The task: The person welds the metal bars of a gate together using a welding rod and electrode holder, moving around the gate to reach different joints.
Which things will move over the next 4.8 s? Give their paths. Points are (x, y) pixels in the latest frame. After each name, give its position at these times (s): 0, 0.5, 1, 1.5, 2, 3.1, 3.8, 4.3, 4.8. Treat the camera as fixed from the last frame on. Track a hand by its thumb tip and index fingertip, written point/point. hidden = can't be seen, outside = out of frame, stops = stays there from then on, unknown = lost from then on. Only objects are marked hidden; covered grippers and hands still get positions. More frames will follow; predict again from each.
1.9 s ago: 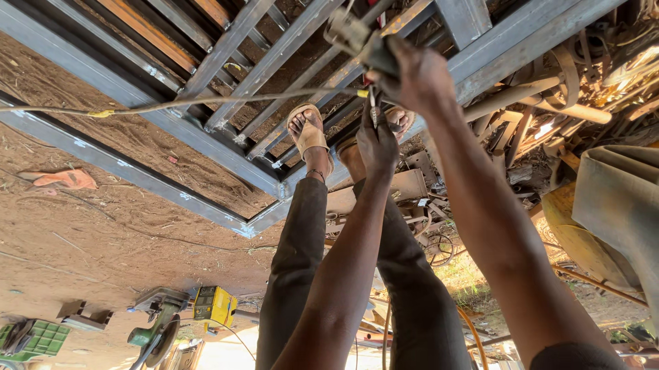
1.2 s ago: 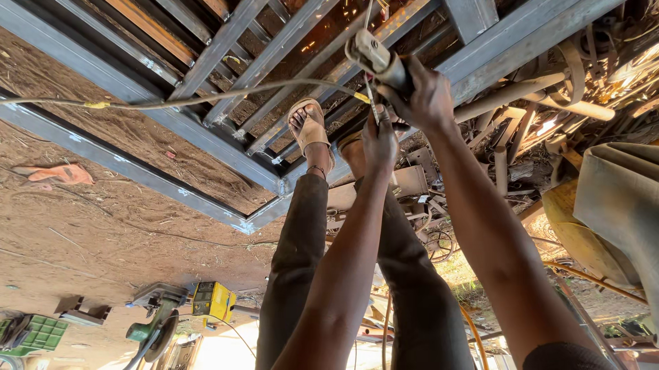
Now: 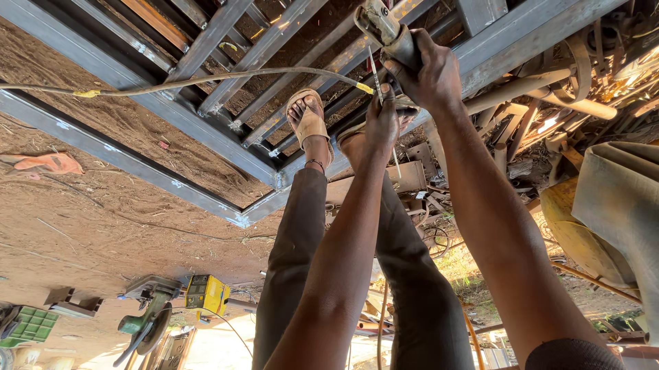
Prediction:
electrode holder with welding rod and cable: (392, 37) (389, 36) (390, 33) (382, 62) (392, 85) (400, 78) (399, 71) stops
spare welding rod: (382, 107) (382, 105) (381, 106) (375, 122) (375, 139) (385, 127) (385, 123) stops
left hand: (387, 86)/(400, 94) (385, 85)/(400, 91) (388, 83)/(399, 88) (379, 103)/(382, 105) (382, 123)/(386, 123) (390, 111)/(393, 108) stops
right hand: (384, 67)/(408, 42) (384, 64)/(407, 40) (383, 61)/(405, 37) (378, 90)/(402, 56) (390, 113)/(410, 92) (395, 99)/(416, 89) (395, 97)/(413, 85) (393, 93)/(411, 84) (392, 93)/(411, 81)

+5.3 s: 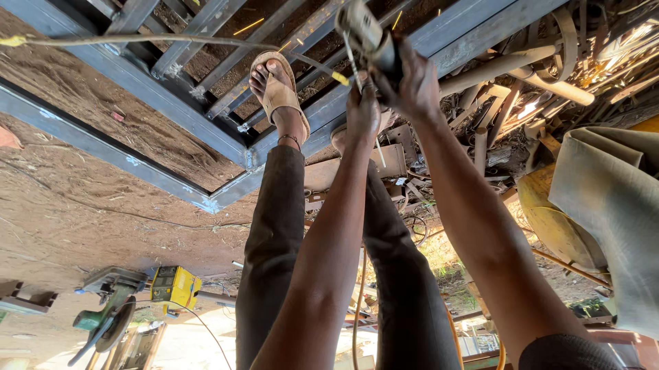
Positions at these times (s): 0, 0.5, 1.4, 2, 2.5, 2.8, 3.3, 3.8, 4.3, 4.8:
electrode holder with welding rod and cable: (374, 43) (431, 88) (481, 84) (462, 85) (437, 74) (443, 68) (443, 67) (440, 67) (438, 66) (416, 81)
spare welding rod: (362, 95) (382, 107) (405, 104) (379, 101) (369, 106) (383, 98) (380, 97) (378, 95) (381, 94) (367, 96)
left hand: (366, 76)/(369, 76) (379, 120)/(381, 107) (410, 111)/(413, 85) (382, 108)/(385, 74) (373, 104)/(377, 65) (388, 98)/(394, 56) (384, 99)/(397, 58) (387, 95)/(392, 55) (387, 97)/(396, 55) (371, 99)/(365, 86)
right hand: (376, 62)/(390, 38) (411, 104)/(430, 83) (454, 78)/(473, 75) (430, 79)/(451, 79) (413, 60)/(433, 74) (422, 54)/(437, 65) (421, 52)/(434, 68) (417, 53)/(435, 62) (415, 51)/(429, 67) (393, 69)/(413, 80)

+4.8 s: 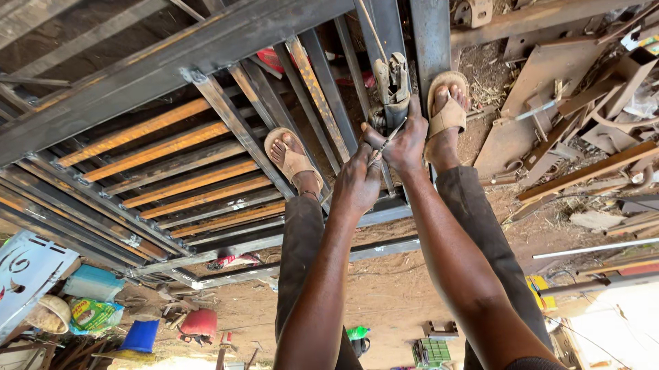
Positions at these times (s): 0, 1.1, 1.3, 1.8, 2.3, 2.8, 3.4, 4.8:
left hand: (377, 158)/(371, 149) (380, 167)/(370, 144) (380, 167)/(370, 142) (376, 165)/(369, 146) (379, 164)/(369, 140) (379, 161)/(367, 140) (380, 164)/(368, 142) (378, 161)/(364, 130)

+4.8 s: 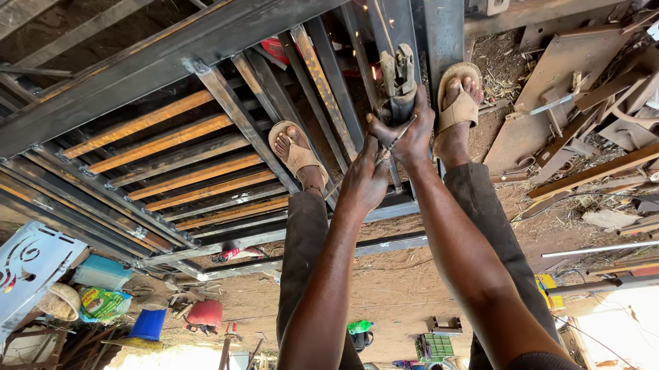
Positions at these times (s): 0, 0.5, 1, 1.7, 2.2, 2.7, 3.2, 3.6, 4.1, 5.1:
electrode holder with welding rod and cable: (401, 88) (395, 84) (396, 82) (395, 79) (399, 79) (397, 75) (397, 72) stops
right hand: (369, 115)/(395, 86) (367, 113)/(392, 84) (367, 110)/(393, 78) (366, 108)/(395, 76) (368, 108)/(396, 78) (367, 106)/(393, 79) (367, 104)/(394, 73) (366, 101)/(392, 71) (365, 100)/(391, 70) (367, 97)/(391, 65)

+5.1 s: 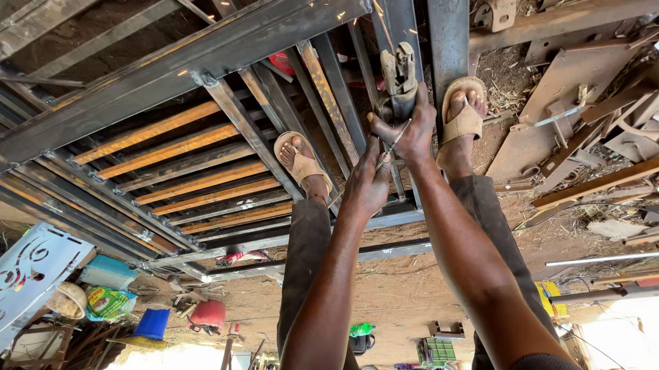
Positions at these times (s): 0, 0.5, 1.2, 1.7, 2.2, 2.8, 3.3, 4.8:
electrode holder with welding rod and cable: (402, 87) (397, 81) (398, 79) (397, 77) (398, 72) stops
right hand: (371, 113)/(395, 82) (368, 112)/(394, 82) (368, 109)/(396, 78) (367, 106)/(396, 79) stops

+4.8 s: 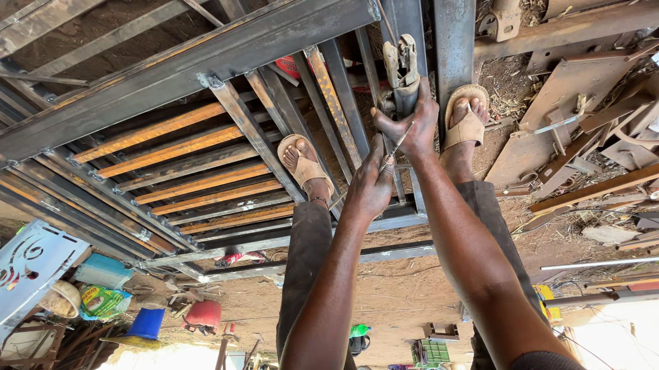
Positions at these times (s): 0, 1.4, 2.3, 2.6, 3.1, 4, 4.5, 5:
electrode holder with welding rod and cable: (405, 79) (403, 80) (410, 95) (417, 129) (477, 238) (254, 277) outside outside
spare welding rod: (389, 158) (388, 159) (386, 162) (350, 148) (228, 368) outside outside (202, 366)
left hand: (391, 159)/(376, 133) (389, 163)/(376, 136) (387, 163)/(372, 134) (354, 160)/(350, 140) outside/(233, 333) outside/(360, 361) outside/(304, 364) outside/(210, 362)
right hand: (375, 109)/(403, 82) (373, 110)/(401, 86) (378, 122)/(406, 96) (390, 159)/(416, 131) (465, 290)/(475, 235) (290, 318)/(257, 268) outside/(38, 363) outside

